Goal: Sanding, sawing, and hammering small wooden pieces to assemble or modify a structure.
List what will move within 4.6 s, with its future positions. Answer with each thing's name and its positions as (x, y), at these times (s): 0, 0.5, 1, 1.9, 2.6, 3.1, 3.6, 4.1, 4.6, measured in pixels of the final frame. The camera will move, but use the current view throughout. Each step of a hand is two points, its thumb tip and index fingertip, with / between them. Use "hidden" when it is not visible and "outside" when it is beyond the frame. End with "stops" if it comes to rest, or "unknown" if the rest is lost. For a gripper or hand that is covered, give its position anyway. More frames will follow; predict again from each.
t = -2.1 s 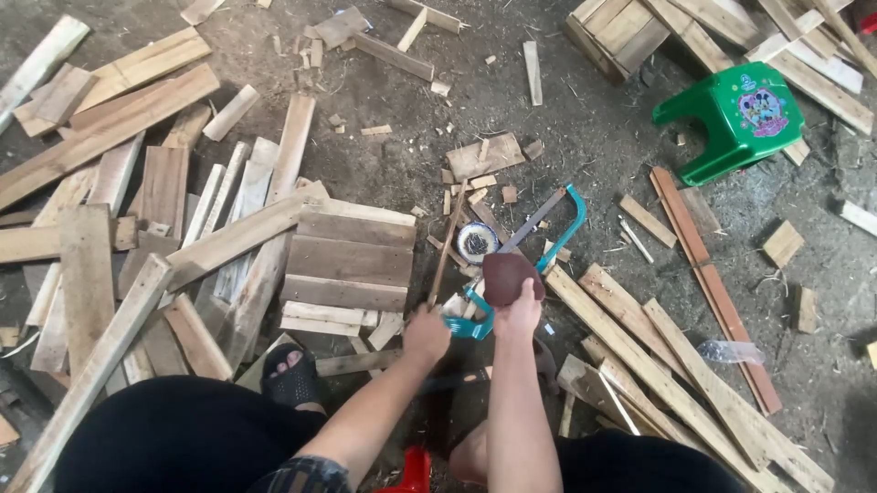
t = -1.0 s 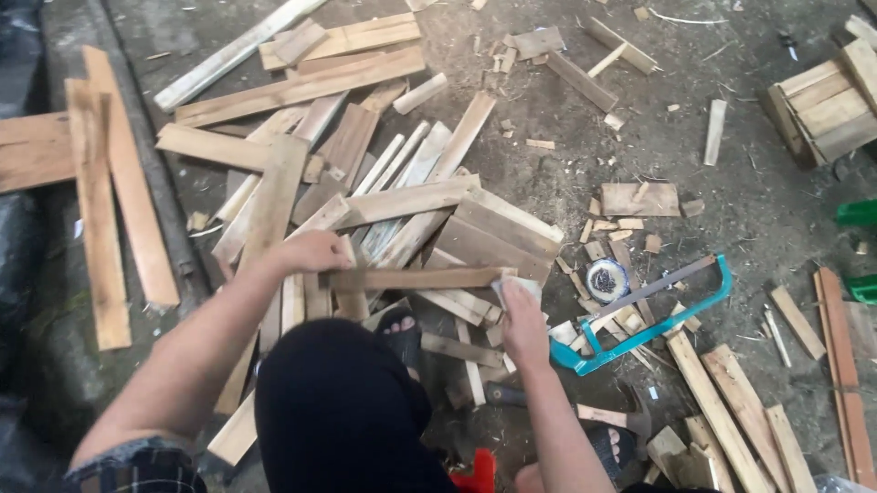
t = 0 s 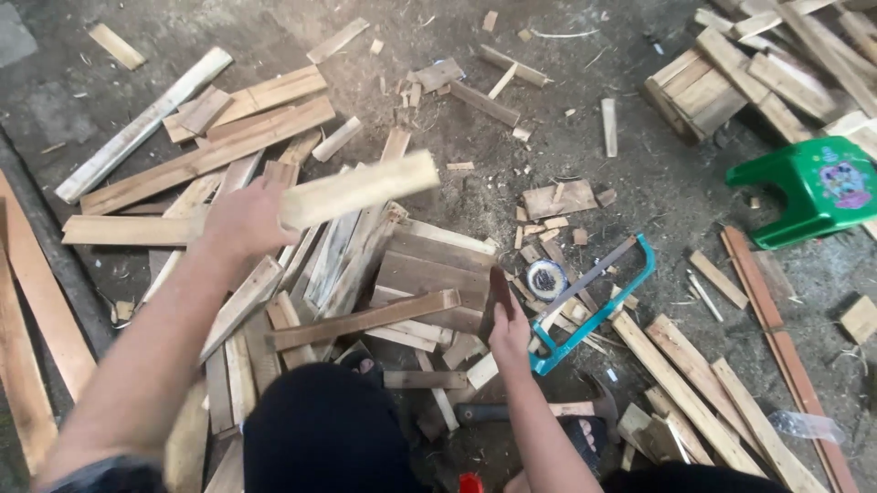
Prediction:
piece of sandpaper: (500, 290) (476, 280) (478, 267) (467, 260) (472, 264) (472, 260) (488, 251) (496, 280) (495, 285)
pale wide wooden plank: (329, 196) (468, 262) (464, 272) (475, 276) (468, 265) (483, 268) (504, 276) (475, 277) (462, 294)
left hand: (300, 237)/(279, 195) (467, 244)/(460, 218) (483, 249)/(467, 227) (450, 221)/(446, 227) (439, 203)/(441, 221) (431, 206)/(441, 217) (482, 216)/(465, 215) (468, 300)/(472, 248) (440, 303)/(451, 285)
right hand: (500, 306)/(504, 285) (479, 304)/(475, 275) (474, 296)/(473, 266) (458, 305)/(448, 268) (459, 307)/(460, 273) (454, 301)/(457, 268) (474, 296)/(469, 254) (489, 299)/(499, 261) (498, 307)/(489, 276)

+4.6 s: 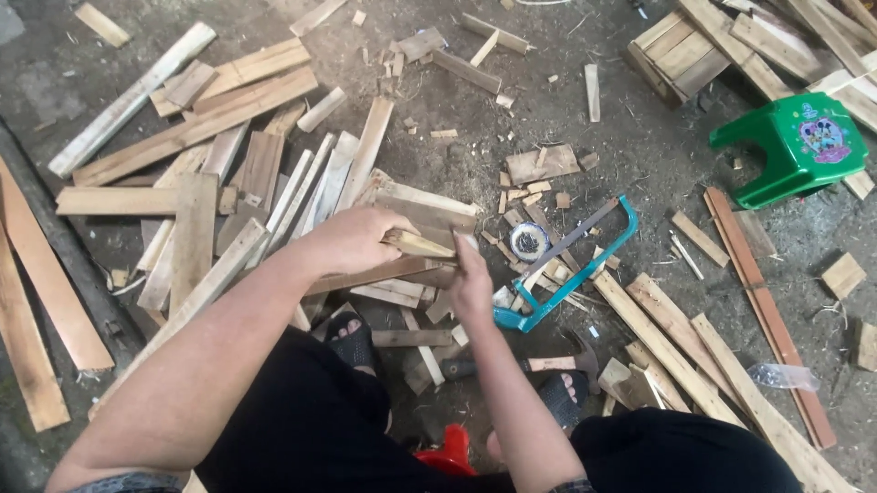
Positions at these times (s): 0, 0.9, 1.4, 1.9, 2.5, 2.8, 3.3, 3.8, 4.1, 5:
piece of sandpaper: (459, 244) (429, 215) (436, 216) (438, 207) (457, 180) (490, 234) (476, 213) (456, 194) (471, 246) (423, 201)
pale wide wooden plank: (418, 245) (414, 223) (433, 212) (438, 211) (453, 218) (428, 230) (439, 222) (455, 213) (437, 212) (436, 225)
left hand: (395, 253)/(409, 238) (418, 254)/(422, 195) (420, 223)/(416, 158) (398, 207)/(403, 159) (405, 229)/(414, 183) (397, 238)/(424, 194) (422, 236)/(433, 181) (427, 166)/(424, 179) (431, 179)/(422, 171) (412, 172)/(429, 178)
right hand: (463, 266)/(453, 234) (424, 257)/(426, 219) (425, 259)/(418, 219) (429, 251)/(425, 214) (434, 231)/(434, 193) (483, 246)/(475, 217) (477, 213)/(465, 199) (444, 246)/(443, 213) (479, 283)/(473, 241) (419, 247)/(412, 211)

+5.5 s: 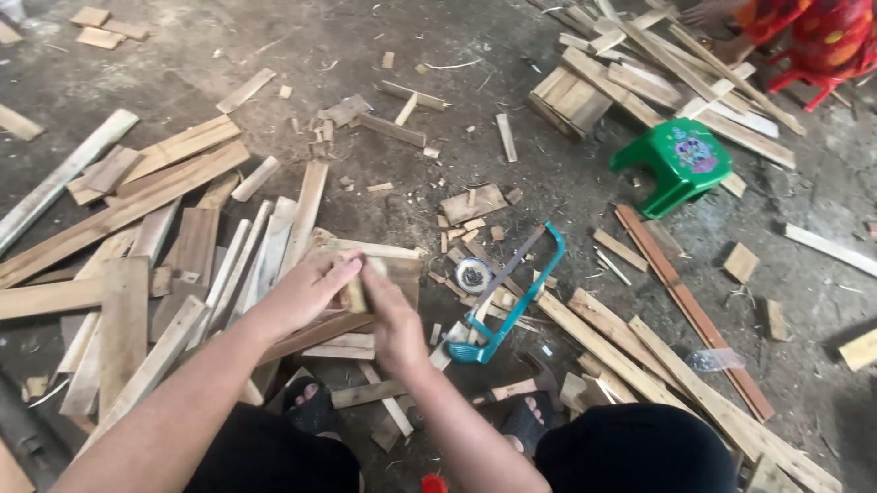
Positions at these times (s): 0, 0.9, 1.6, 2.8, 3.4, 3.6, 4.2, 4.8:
piece of sandpaper: (373, 268) (368, 300) (412, 285) (371, 284) (364, 290) (404, 296) (405, 282) (326, 347)
pale wide wooden plank: (354, 292) (341, 286) (342, 285) (358, 300) (361, 317) (347, 314) (353, 279) (341, 276)
left hand: (355, 260)/(341, 288) (310, 247)/(313, 251) (320, 270)/(321, 262) (364, 302)/(353, 309) (362, 326)/(345, 333) (331, 314)/(324, 309) (332, 281)/(328, 288) (320, 276)/(322, 259)
right hand: (373, 296)/(357, 266) (383, 341)/(365, 304) (407, 283)/(404, 279) (362, 321)/(356, 290) (371, 320)/(360, 293) (409, 327)/(403, 291) (411, 310)/(404, 283) (334, 359)/(332, 323)

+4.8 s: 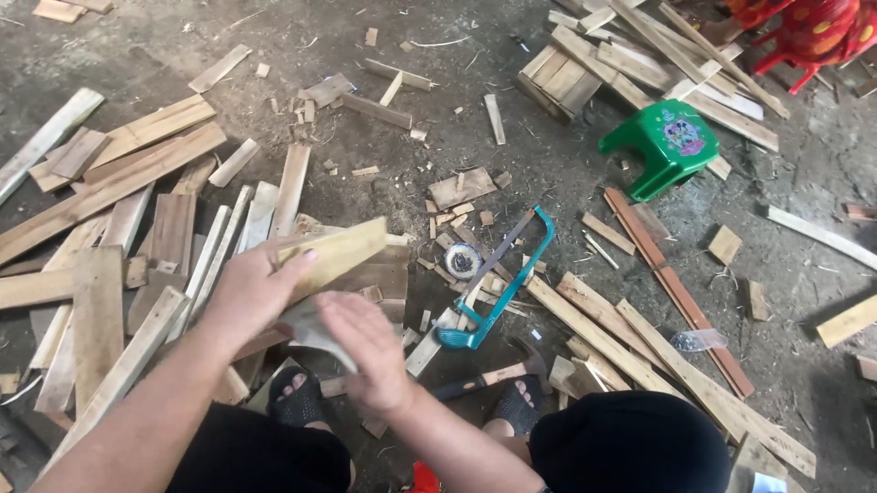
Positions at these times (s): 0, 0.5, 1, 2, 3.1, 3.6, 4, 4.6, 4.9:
piece of sandpaper: (312, 333) (352, 268) (337, 269) (397, 284) (378, 299) hidden hidden hidden (453, 298)
pale wide wooden plank: (329, 256) (372, 286) (372, 284) (355, 290) (310, 313) (367, 300) (427, 287) (423, 286) (449, 264)
small nailed wooden slat panel: (121, 398) (121, 398) (121, 398) (121, 398) (121, 398) (121, 398) (136, 416) (116, 440) (82, 425)
left hand: (306, 256)/(309, 238) (332, 242)/(328, 256) (332, 239)/(330, 252) (332, 291)/(318, 279) (319, 325)/(307, 297) (178, 424)/(125, 412) (150, 449)/(138, 473) (175, 471)/(175, 469) (149, 477)/(103, 476)
right hand: (322, 344)/(317, 308) (359, 307)/(336, 285) (340, 312)/(314, 287) (407, 309)/(394, 282) (383, 320)/(377, 293) (390, 311)/(397, 301) (389, 310)/(399, 299) (401, 303)/(413, 295) (432, 298)/(441, 293)

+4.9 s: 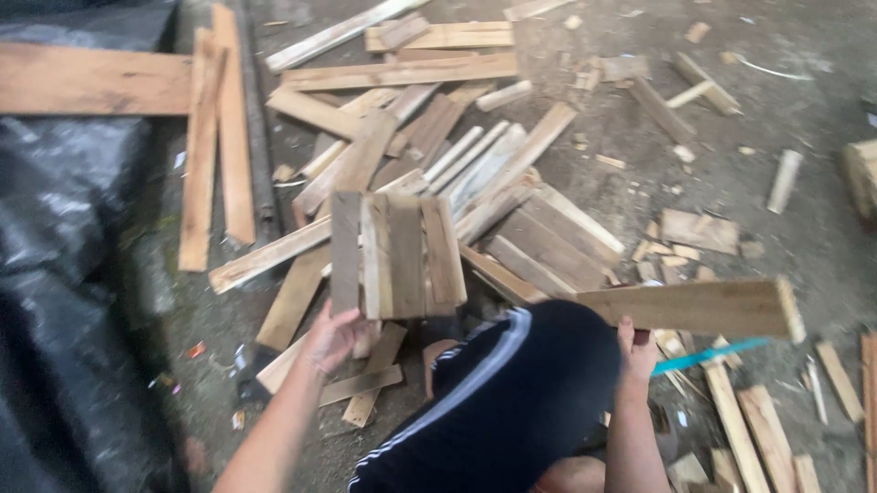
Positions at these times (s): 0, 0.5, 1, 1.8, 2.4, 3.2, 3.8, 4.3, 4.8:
piece of sandpaper: (640, 336) (548, 378) (539, 394) stops
pale wide wooden plank: (685, 308) (524, 364) (523, 388) stops
small nailed wooden slat panel: (395, 255) (520, 180) (563, 244) (582, 250) (574, 274) (591, 275) (584, 278) (581, 287) (582, 289)
claw hammer with black grip: (623, 430) (623, 430) (608, 423) (788, 413) (767, 284) (701, 242) (684, 218) (711, 212) (716, 233)
left hand: (359, 307)/(329, 284) (477, 182)/(460, 158) (548, 232)/(523, 216) (562, 223)/(538, 219) (535, 285)/(516, 277) (599, 340)/(611, 294) (590, 340)/(603, 294) (597, 356)/(596, 286) (588, 346)/(599, 291)
right hand: (620, 321)/(627, 322) (540, 393)/(541, 380) (566, 394)/(570, 386) (775, 400)/(782, 383) (861, 221)/(816, 230) (750, 170)/(732, 190) (722, 141)/(719, 153) (761, 125)/(760, 133) (772, 166)/(773, 176)

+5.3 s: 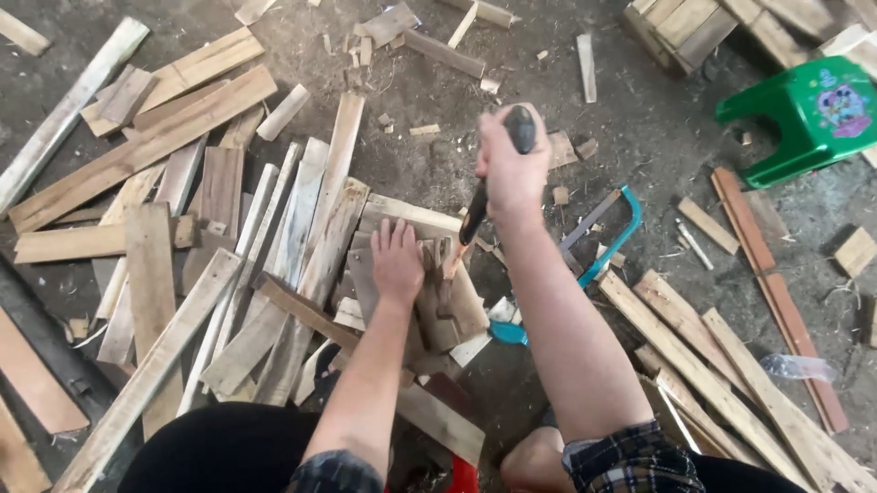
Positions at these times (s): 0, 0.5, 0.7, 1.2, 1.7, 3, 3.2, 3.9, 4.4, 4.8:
small nailed wooden slat panel: (418, 294) (417, 305) (416, 306) (415, 308) (412, 305) (408, 304) (407, 304) (413, 306) (415, 308) (408, 315)
claw hammer with black grip: (476, 212) (443, 233) (432, 245) (433, 271) (443, 302) (476, 248) (475, 261) (498, 312) (602, 358) (688, 418)
left hand: (420, 245)/(410, 229) (416, 246)/(403, 232) (415, 245)/(402, 232) (418, 247)/(404, 231) (418, 246)/(408, 231) (410, 246)/(400, 219) (410, 246)/(403, 218) (399, 228)/(393, 212) (453, 244)/(462, 239) (482, 286)/(498, 292)
right hand: (490, 113)/(491, 125) (440, 157)/(451, 163) (431, 183)/(440, 188) (435, 226)/(449, 236) (428, 279)/(436, 288) (446, 222)/(459, 219) (445, 232)/(458, 233) (535, 311)/(551, 306) (775, 373)/(773, 384) outside

